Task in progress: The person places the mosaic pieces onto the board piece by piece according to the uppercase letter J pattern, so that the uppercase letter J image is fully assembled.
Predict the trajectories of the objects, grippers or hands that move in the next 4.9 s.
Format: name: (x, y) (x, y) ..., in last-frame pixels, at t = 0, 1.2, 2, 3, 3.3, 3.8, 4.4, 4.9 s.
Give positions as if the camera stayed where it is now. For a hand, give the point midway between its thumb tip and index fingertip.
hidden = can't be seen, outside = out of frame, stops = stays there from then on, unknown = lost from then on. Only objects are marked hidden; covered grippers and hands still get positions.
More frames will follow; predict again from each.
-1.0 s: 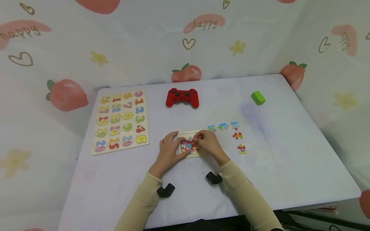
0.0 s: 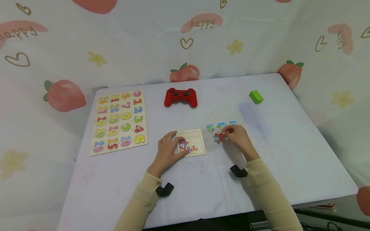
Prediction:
red and blue jigsaw piece: (219, 138) (226, 136) hidden (225, 136) stops
right hand: (220, 134) (226, 135) (219, 134) (192, 151) (192, 151) (192, 150) (192, 147) (192, 147)

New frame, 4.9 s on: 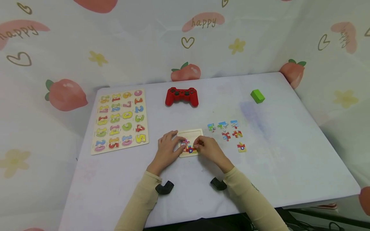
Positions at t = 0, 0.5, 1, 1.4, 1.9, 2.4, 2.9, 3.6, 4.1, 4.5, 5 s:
red jigsaw piece with wheel: (192, 150) (212, 149) (230, 149) stops
right hand: (193, 147) (214, 146) (233, 146) (232, 145) (231, 148) (231, 148) (212, 142) (184, 144) (184, 141) stops

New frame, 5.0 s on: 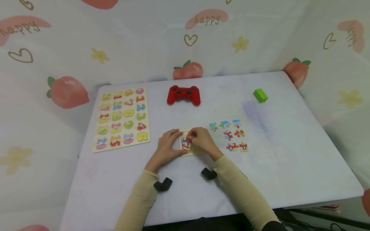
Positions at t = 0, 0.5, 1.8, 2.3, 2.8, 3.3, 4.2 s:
red jigsaw piece with window: (186, 143) (186, 143) (218, 135) stops
right hand: (186, 138) (186, 138) (219, 133) (218, 132) (218, 131) (196, 142) (186, 149)

